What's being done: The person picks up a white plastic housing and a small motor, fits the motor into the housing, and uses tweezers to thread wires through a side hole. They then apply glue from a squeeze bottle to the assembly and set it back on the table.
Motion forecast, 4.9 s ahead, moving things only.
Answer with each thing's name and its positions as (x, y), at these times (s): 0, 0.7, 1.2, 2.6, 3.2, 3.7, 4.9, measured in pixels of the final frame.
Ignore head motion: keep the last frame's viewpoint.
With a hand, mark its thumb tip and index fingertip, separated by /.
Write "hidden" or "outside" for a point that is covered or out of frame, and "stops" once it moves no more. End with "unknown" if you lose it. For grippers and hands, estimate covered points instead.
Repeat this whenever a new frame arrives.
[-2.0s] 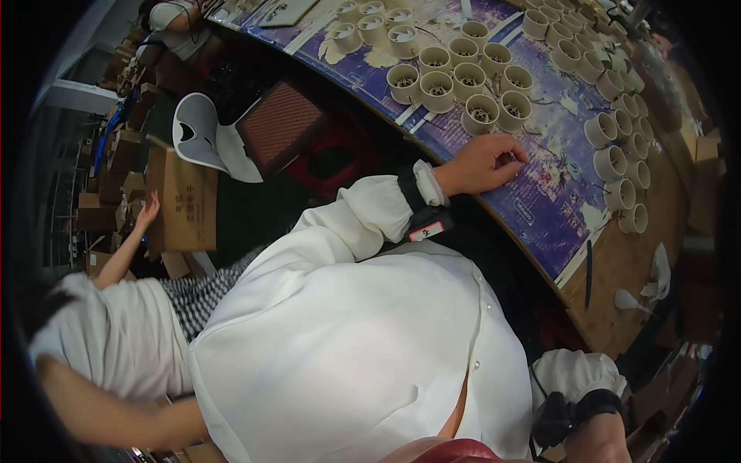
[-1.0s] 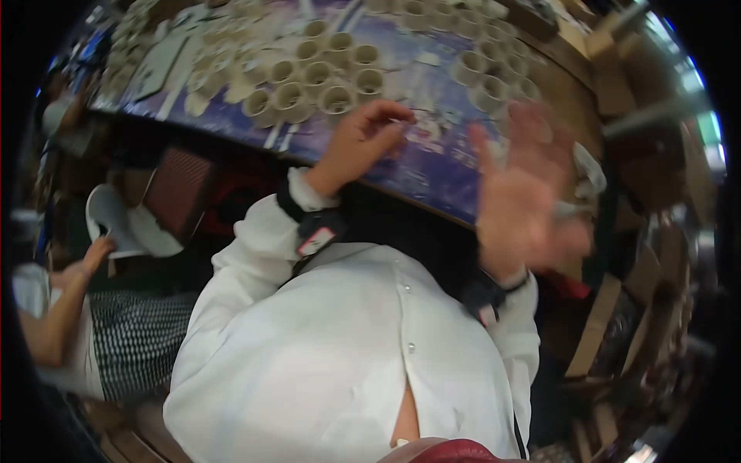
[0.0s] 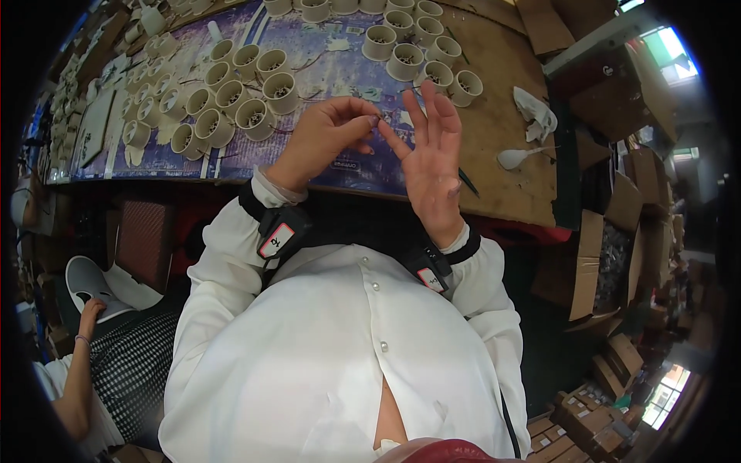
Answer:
white plastic housing with motor: (435, 76) (435, 76) (435, 76) (435, 76) (363, 160) (340, 124) (343, 129)
left hand: (369, 119)/(377, 113) (374, 136)/(382, 127) (372, 181)/(376, 173) (370, 175)/(376, 121) (373, 181)/(369, 136) (320, 105)/(349, 112) (346, 122)/(358, 115)

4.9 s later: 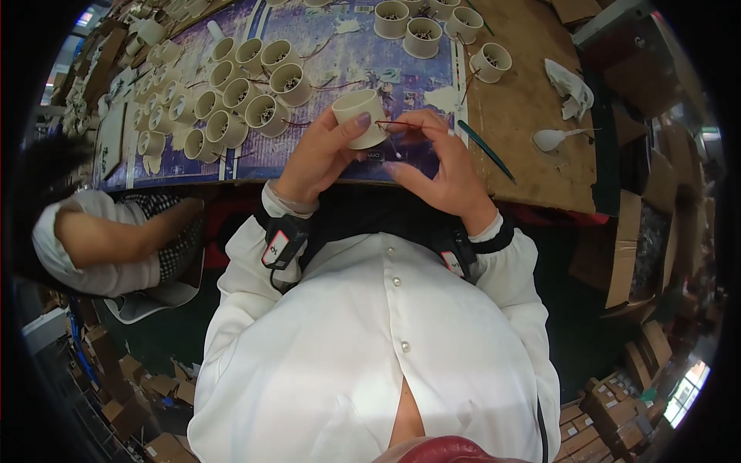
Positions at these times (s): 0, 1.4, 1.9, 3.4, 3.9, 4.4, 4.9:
white plastic housing with motor: (360, 118) (371, 129) (359, 124) (365, 132) (361, 131) stops
dark green tweezers: (486, 150) (486, 150) (486, 150) (471, 136) (490, 111) (427, 105) (406, 112)
left hand: (360, 114)/(373, 103) (391, 162)/(377, 101) (384, 157)/(365, 98) (387, 143)/(373, 108) stops
right hand: (388, 161)/(395, 127) (400, 152)/(407, 142) (417, 143)/(425, 128) (473, 152)/(471, 137) (480, 122)/(478, 109) (411, 108)/(413, 103) (394, 120)/(399, 113)

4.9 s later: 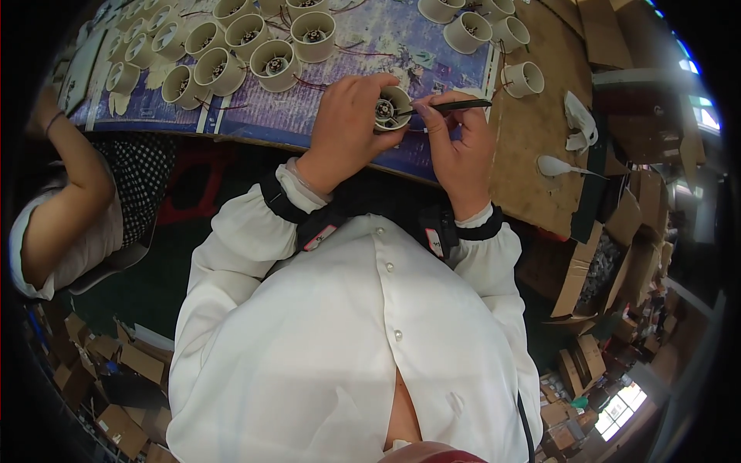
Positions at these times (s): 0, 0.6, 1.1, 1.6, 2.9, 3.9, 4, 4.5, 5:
white plastic housing with motor: (390, 110) (389, 110) (388, 109) (390, 109) hidden (390, 105) (390, 103) (386, 107) (435, 127)
dark green tweezers: (446, 106) (447, 114) (464, 112) (448, 111) (442, 109) (443, 109) (439, 105) (486, 111) (536, 128)
right hand: (423, 108)/(430, 102) (417, 113)/(427, 108) (436, 112)/(447, 104) (420, 112)/(428, 105) (414, 108)/(425, 101) (417, 105)/(424, 99) (416, 99)/(426, 92) (466, 93)/(473, 89) (513, 109)/(515, 98)

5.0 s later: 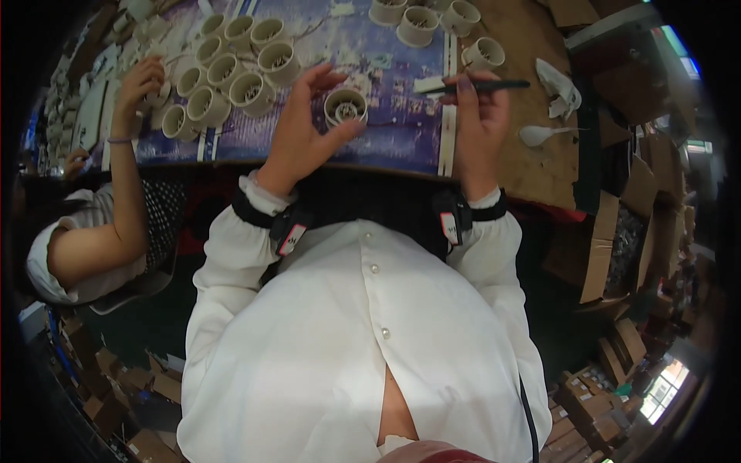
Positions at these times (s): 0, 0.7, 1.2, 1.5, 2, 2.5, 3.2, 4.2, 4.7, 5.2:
white plastic housing with motor: (418, 25) (418, 25) (392, 52) (377, 58) (367, 56) (359, 52) (359, 52) (365, 51) (366, 57) (360, 47)
dark green tweezers: (476, 87) (516, 80) (497, 69) (441, 42) (411, 56) (421, 55) (407, 62) (420, 58) (420, 60) (414, 61)
left hand: (362, 125)/(330, 68) (407, 53)/(403, 26) (390, 66)/(377, 53) (386, 71)/(367, 32) (384, 77)/(375, 36) (378, 75)/(370, 31) (376, 67)/(369, 33) (373, 73)/(366, 37) (370, 81)/(363, 40) (377, 70)/(363, 22)
right hand: (465, 81)/(467, 71) (514, 71)/(496, 69) (489, 66)/(476, 61) (427, 50)/(427, 44) (406, 62)/(407, 52) (406, 64)/(411, 52) (400, 69)/(404, 59) (406, 61)/(406, 50) (400, 68)/(402, 59) (401, 67)/(404, 57)

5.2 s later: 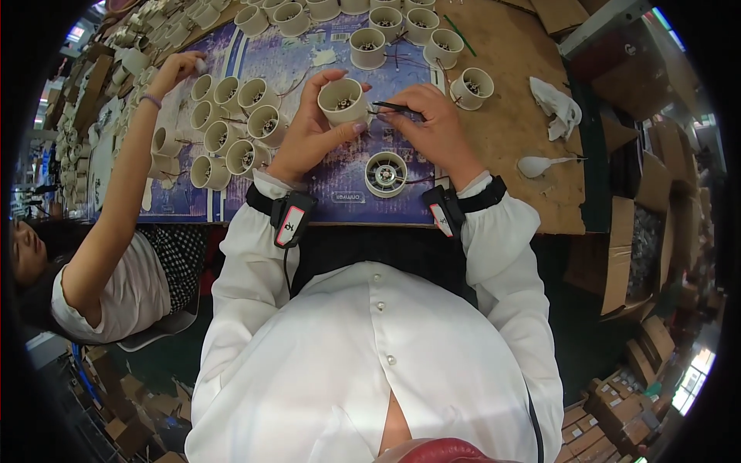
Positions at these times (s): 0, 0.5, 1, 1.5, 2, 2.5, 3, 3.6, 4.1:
white plastic housing with motor: (344, 103) (346, 102) (355, 102) (360, 104) (356, 107) (354, 116) (353, 115) (359, 117) (362, 117)
dark green tweezers: (401, 109) (406, 104) (402, 118) (408, 119) (404, 128) (402, 132) (400, 134) (433, 83) (405, 91)
left hand: (362, 126)/(344, 74) (363, 125)/(349, 73) (365, 127)/(355, 77) (376, 129)/(364, 76) (368, 125)/(361, 82) (363, 136)/(364, 94) stops
right hand: (389, 116)/(390, 106) (386, 115)/(390, 102) (398, 119)/(392, 112) (404, 121)/(395, 113) (408, 129)/(387, 117) (407, 129)/(390, 121) (408, 136)/(391, 127) (414, 85)/(405, 80) (384, 101)/(387, 93)

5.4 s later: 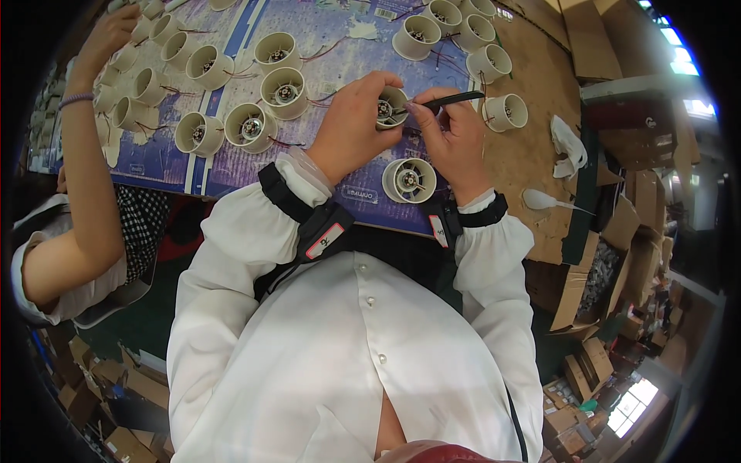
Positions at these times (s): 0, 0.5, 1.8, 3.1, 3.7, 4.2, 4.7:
white plastic housing with motor: (389, 108) (388, 107) (389, 108) (405, 119) stops
dark green tweezers: (442, 102) (438, 99) (434, 104) (507, 125) (503, 127) stops
white plastic housing with motor: (277, 53) (277, 53) (277, 53) (277, 32) (261, 9) stops
white plastic housing with motor: (208, 66) (208, 66) (208, 66) hidden (208, 52) (212, 28) (212, 28)
white plastic housing with motor: (249, 127) (249, 127) (249, 127) (249, 127) (249, 127) (249, 127) (211, 60)
left hand: (399, 123)/(397, 84) (398, 126)/(396, 85) (397, 126)/(397, 85) (274, 33)/(279, 18) (220, 61)/(214, 32) (244, 99)/(240, 49) (225, 69)/(217, 35)
right hand: (411, 107)/(417, 99) (407, 106)/(413, 98) (407, 110)/(412, 101) (484, 120)/(489, 113) (480, 120)/(485, 114) stops

